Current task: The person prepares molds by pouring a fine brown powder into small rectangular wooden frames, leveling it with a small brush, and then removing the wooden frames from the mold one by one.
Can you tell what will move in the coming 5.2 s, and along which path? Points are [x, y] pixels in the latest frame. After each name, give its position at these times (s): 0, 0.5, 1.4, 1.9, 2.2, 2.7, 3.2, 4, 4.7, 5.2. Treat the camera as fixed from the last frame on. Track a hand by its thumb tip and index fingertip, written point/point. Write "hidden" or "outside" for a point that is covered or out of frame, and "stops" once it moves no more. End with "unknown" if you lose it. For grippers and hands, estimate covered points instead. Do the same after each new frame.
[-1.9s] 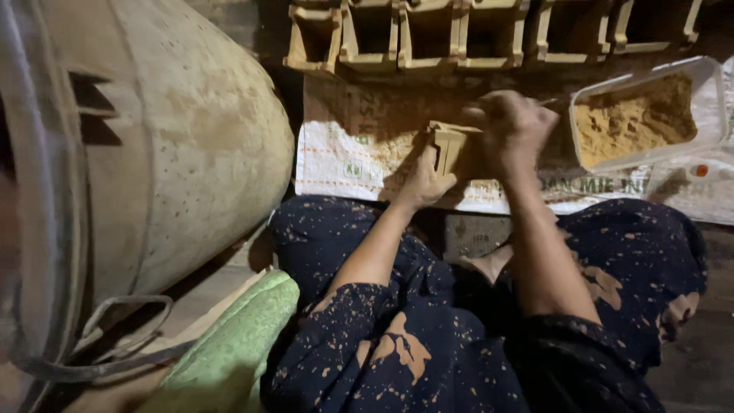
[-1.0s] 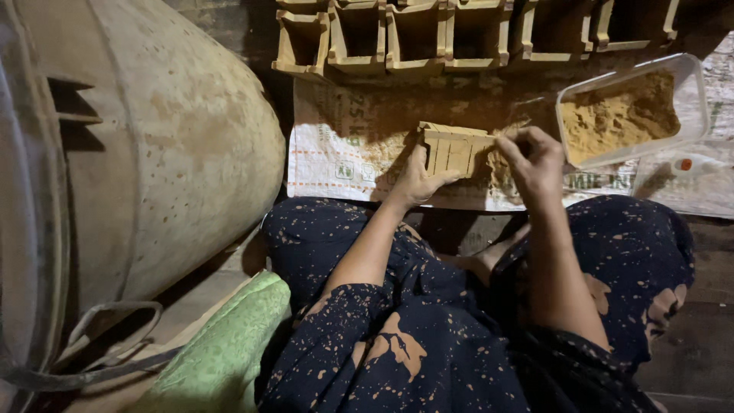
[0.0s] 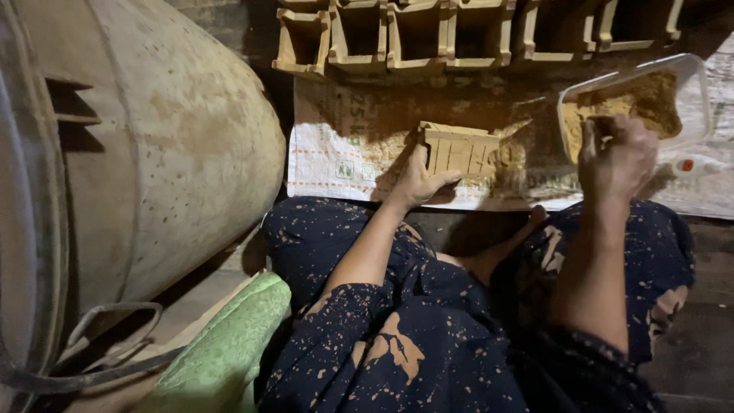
small white glue bottle with orange label: [692, 165] [692, 165] [692, 165] [692, 165] [692, 165] [692, 165] [692, 165] [692, 165] [719, 162] [515, 157]
left hand: [459, 172]/[441, 145] [459, 174]/[442, 148] [461, 181]/[444, 151] [460, 172]/[445, 148] [448, 174]/[442, 146] [451, 181]/[445, 148] [460, 172]/[439, 142] [450, 177]/[444, 148] [448, 165]/[443, 135] [435, 149]/[429, 135]
right hand: [599, 120]/[588, 129] [539, 133]/[531, 132] [493, 116]/[497, 117] [594, 109]/[584, 123] [472, 143]/[473, 138] [489, 118]/[486, 113] [591, 118]/[586, 120] [489, 111]/[499, 108] [700, 154]/[705, 153] [505, 163]/[523, 148]

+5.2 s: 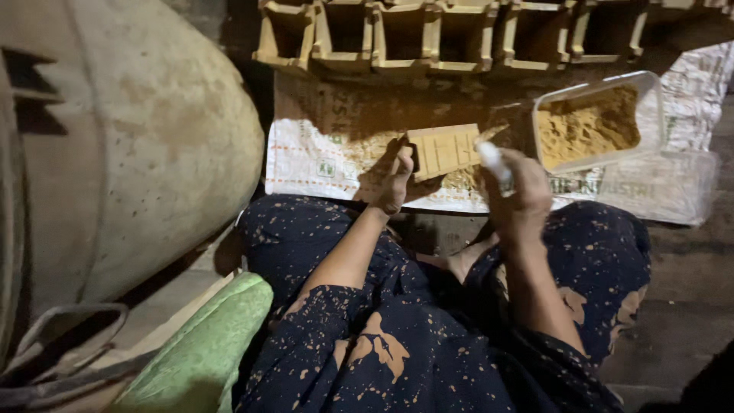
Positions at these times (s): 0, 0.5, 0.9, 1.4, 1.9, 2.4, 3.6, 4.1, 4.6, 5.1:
small grooved wooden frame: [444, 151] [446, 151] [443, 152] [443, 151] [445, 151] [444, 152] [440, 155] [442, 156] [430, 145] [413, 143]
small white glue bottle with orange label: [494, 163] [434, 164] [429, 165] [429, 164] [434, 163] [447, 161] [478, 158] [621, 141] [661, 169] [653, 173]
left hand: [416, 152]/[410, 139] [415, 164]/[419, 150] [411, 155]/[416, 136] [416, 155]/[421, 133] [410, 160]/[413, 142] [417, 157]/[421, 138] [416, 156]/[420, 143] [412, 162]/[414, 137] [428, 183]/[418, 164] [427, 176]/[411, 152]
right hand: [484, 168]/[501, 155] [440, 168]/[439, 158] [439, 167]/[433, 161] [437, 166]/[431, 161] [445, 168]/[437, 160] [454, 165]/[449, 160] [485, 165]/[484, 158] [625, 164]/[624, 166] [646, 161]/[679, 164] [645, 214]/[660, 209]

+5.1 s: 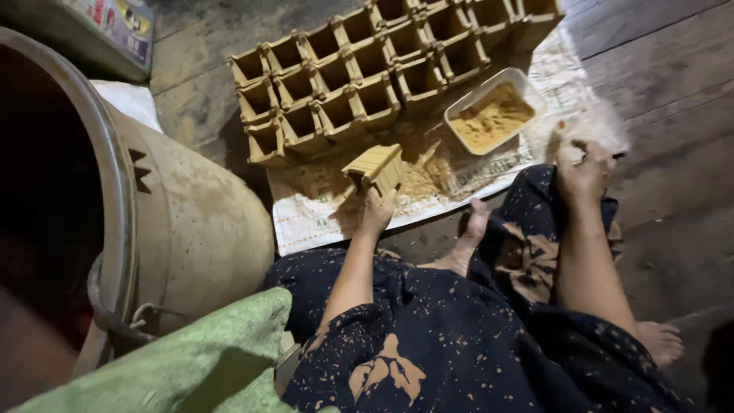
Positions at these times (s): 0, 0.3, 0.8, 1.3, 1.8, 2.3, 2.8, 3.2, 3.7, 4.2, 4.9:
small grooved wooden frame: [376, 170] [369, 164] [408, 156] [410, 151] [406, 150] [412, 159] [412, 158] [412, 157] [408, 149] stops
left hand: [396, 189]/[378, 178] [385, 178]/[372, 173] [411, 177]/[399, 161] [400, 157]/[390, 144] [395, 150]/[397, 151] [394, 164]/[397, 161] [406, 166]/[398, 156] [401, 166]/[395, 156] [394, 152]/[394, 153] [399, 158]/[397, 157] [389, 155]/[400, 157]
right hand: [568, 147]/[577, 139] [602, 148]/[613, 131] [603, 88]/[600, 70] [485, 135]/[490, 132] [454, 150]/[456, 150] [417, 155]/[425, 151] [421, 155]/[430, 151] [419, 159]/[431, 145] [486, 131]/[490, 135] [418, 159]/[417, 152] [415, 164]/[419, 152]

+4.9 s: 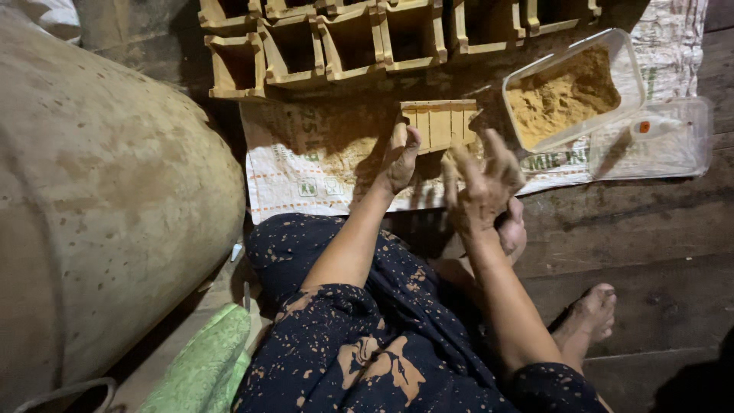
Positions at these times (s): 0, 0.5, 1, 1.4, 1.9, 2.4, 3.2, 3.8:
left hand: [412, 129]/[424, 130] [406, 130]/[414, 122] [393, 130]/[401, 115] [402, 134]/[403, 117] [419, 143]/[418, 131] [398, 126]/[412, 115] [414, 124]/[425, 121] [396, 123]/[412, 114]
right hand: [446, 155]/[455, 140] [538, 117]/[538, 116] [478, 143]/[482, 146] [456, 151]/[475, 126] [454, 130]/[462, 121] [538, 118]/[535, 130] [443, 136]/[454, 130] [525, 101]/[531, 111]

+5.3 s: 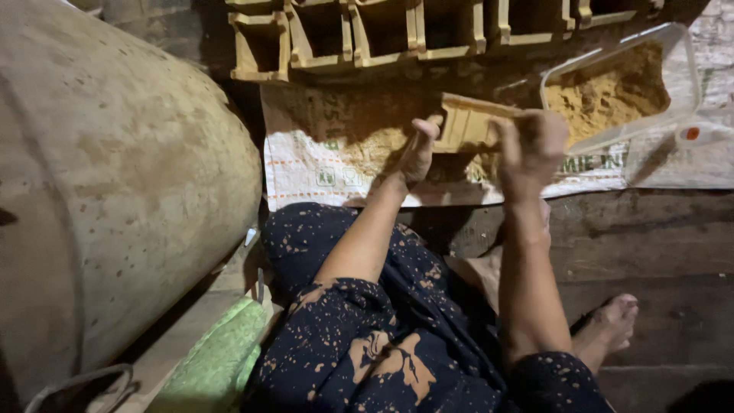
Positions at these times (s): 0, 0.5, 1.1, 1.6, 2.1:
right hand: [495, 116]/[509, 124] [498, 136]/[510, 128] [482, 154]/[515, 127] [474, 155]/[469, 142] [457, 137]/[496, 92]

